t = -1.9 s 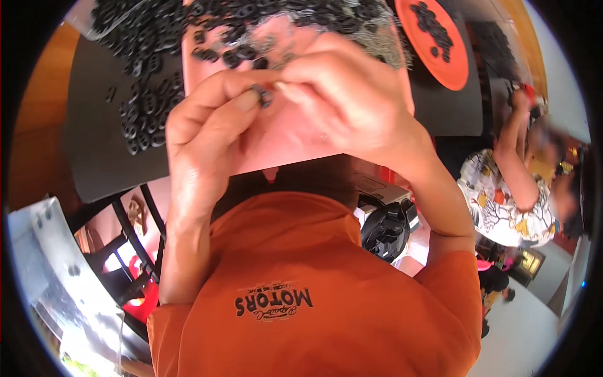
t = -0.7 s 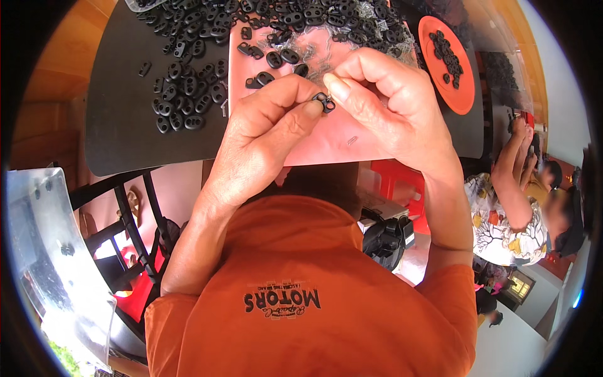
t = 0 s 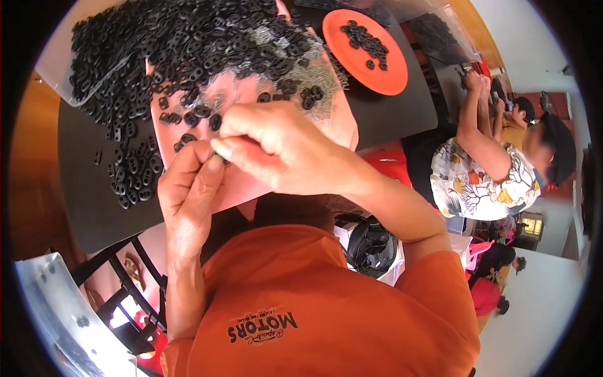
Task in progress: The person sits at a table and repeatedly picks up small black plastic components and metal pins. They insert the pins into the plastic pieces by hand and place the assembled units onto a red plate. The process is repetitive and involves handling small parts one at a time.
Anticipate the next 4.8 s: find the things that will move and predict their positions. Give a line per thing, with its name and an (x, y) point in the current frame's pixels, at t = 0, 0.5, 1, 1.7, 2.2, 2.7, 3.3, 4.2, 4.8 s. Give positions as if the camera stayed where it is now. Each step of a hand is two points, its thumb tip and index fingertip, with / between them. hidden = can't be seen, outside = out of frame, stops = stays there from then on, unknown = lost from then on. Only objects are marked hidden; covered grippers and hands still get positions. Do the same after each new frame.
right hand: (224, 146)/(248, 145) (349, 54)/(344, 57) (366, 56)/(377, 58) (366, 62)/(377, 64) (363, 60)/(371, 68) (372, 51)/(372, 58) (371, 49)/(373, 56) (370, 52)/(370, 56) (362, 57)/(374, 60)

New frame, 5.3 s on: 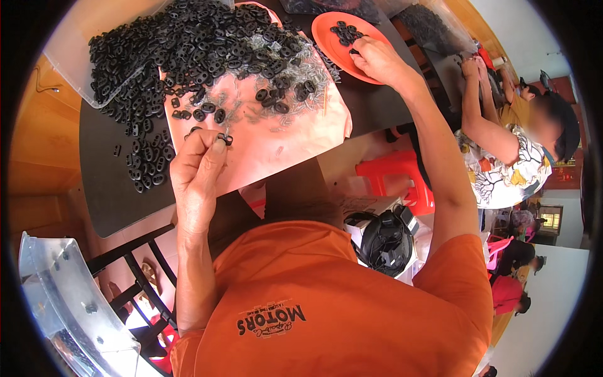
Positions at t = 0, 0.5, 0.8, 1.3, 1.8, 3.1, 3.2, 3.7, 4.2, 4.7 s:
black plastic two-hole cord lock plunger: (225, 139) (224, 138) (225, 135) (229, 138) (238, 141) (242, 153) (243, 152) (241, 149) (236, 152) (234, 154)
small metal spring: (228, 130) (226, 130) (228, 128) hidden hidden (248, 145) (248, 144) (247, 141) (242, 143) (239, 146)
left hand: (218, 140)/(223, 145) (218, 140)/(223, 148) (222, 138)/(227, 145) (225, 141)/(231, 145) (236, 149)/(237, 157) (232, 157)/(234, 166) (233, 156)/(237, 165) (236, 154)/(233, 160) (229, 156)/(234, 158) (227, 157)/(228, 163)
right hand: (355, 55)/(360, 50) (352, 53)/(360, 52) (357, 49)/(361, 39) (232, 130)/(231, 124) (240, 133)/(262, 130) (250, 68)/(241, 63) (258, 83)/(251, 80) (224, 85)/(214, 78) (234, 83)/(228, 79) (242, 91)/(236, 86)

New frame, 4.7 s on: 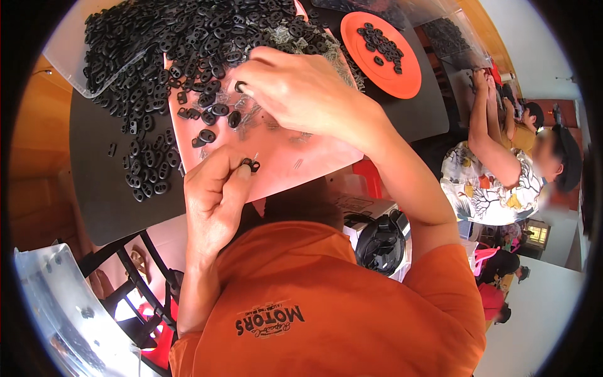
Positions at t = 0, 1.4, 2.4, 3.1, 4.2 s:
small metal spring: (256, 156) (248, 161) hidden (267, 150) (262, 147)
left hand: (242, 167)/(243, 174) (235, 173)/(237, 178) (248, 166)/(249, 171) (252, 167)/(252, 167) (250, 162)/(252, 161)
right hand: (262, 91)/(255, 83) (378, 59)/(380, 55) (264, 148)/(265, 142) (264, 75)/(258, 68) (236, 81)/(241, 74)

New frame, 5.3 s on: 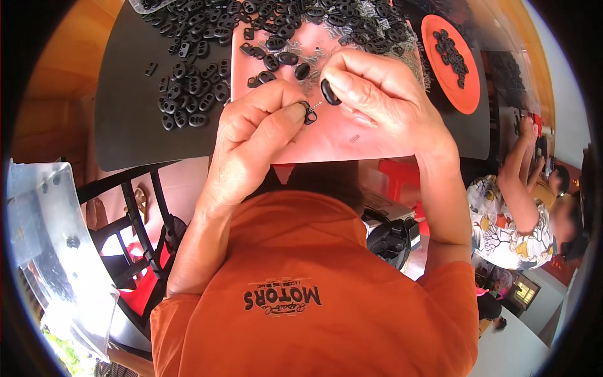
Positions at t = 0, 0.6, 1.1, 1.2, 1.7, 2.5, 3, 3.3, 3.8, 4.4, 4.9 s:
black plastic two-hole cord lock plunger: (307, 113) (317, 117) (320, 110) (319, 111) (312, 95) hidden hidden hidden hidden hidden hidden
black oval cord lock housing: (330, 91) (336, 105) (331, 108) (330, 109) (318, 89) (319, 114) (316, 117) (314, 119) (314, 117) (326, 124) (467, 82)
left hand: (293, 112)/(304, 120) (309, 112)/(313, 123) (313, 113)/(317, 121) (312, 112)/(313, 125) (309, 94)/(315, 110) (299, 101)/(305, 128) (297, 112)/(292, 134) (293, 113)/(294, 135) (299, 126)/(297, 120) (309, 109)/(305, 129) (321, 112)/(293, 149)
right hand: (333, 76)/(341, 100) (333, 91)/(353, 106) (323, 94)/(352, 108) (321, 96)/(354, 111) (308, 96)/(324, 78) (314, 131)/(334, 98) (315, 129)/(333, 110) (325, 119)/(333, 102) (306, 130)/(323, 104) (328, 109)/(341, 112) (467, 66)/(462, 78)

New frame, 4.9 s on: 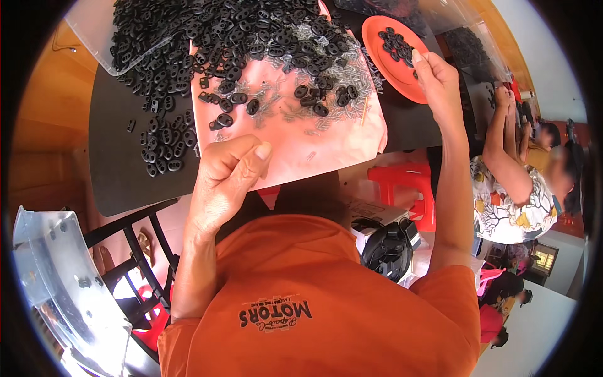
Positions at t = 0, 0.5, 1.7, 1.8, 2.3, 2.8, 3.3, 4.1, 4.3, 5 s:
black plastic two-hole cord lock plunger: hidden hidden (257, 72) (257, 100) (269, 129) (281, 158) (269, 164) (279, 150) stops
left hand: (266, 142)/(253, 178) (278, 148)/(255, 179) (274, 140)/(273, 161) (258, 130)/(268, 151) (269, 154)/(275, 163) (277, 169)/(274, 168) (262, 175)/(259, 175) (269, 147)/(273, 161) (271, 148)/(273, 159) (269, 154)/(273, 160)
right hand: (413, 56)/(412, 71) (292, 51)/(292, 48) (267, 78)/(265, 72) (270, 101)/(261, 93) (271, 141)/(282, 143) (283, 148)/(296, 152) (276, 171)/(295, 170) (309, 55)/(297, 52) (308, 65)/(296, 62) (303, 69)/(298, 64)

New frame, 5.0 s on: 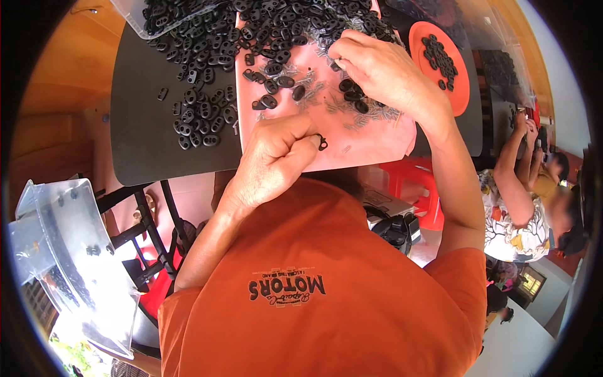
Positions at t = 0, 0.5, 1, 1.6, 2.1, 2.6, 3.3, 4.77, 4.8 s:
black plastic two-hole cord lock plunger: (321, 142) (320, 145) (319, 145) (322, 142) (305, 126) (302, 119) (306, 120) (307, 131) (307, 131)
small metal spring: hidden hidden hidden hidden (319, 79) (305, 105) (301, 112) (309, 123) (308, 124)
left hand: (308, 141)/(310, 148) (308, 144)/(306, 150) (307, 144)/(302, 152) (310, 141)/(308, 148) (294, 126)/(304, 136) (293, 116)/(303, 128) (300, 127)/(306, 130) (298, 134)/(302, 139) (298, 135)/(302, 139)
right hand: (349, 62)/(344, 56) (350, 68)/(343, 61) (337, 71)/(317, 63) (330, 65)/(335, 58) (329, 79)/(326, 77) (316, 104)/(315, 102) (304, 108)/(324, 111) (310, 125)/(331, 122) (310, 126)/(330, 123)

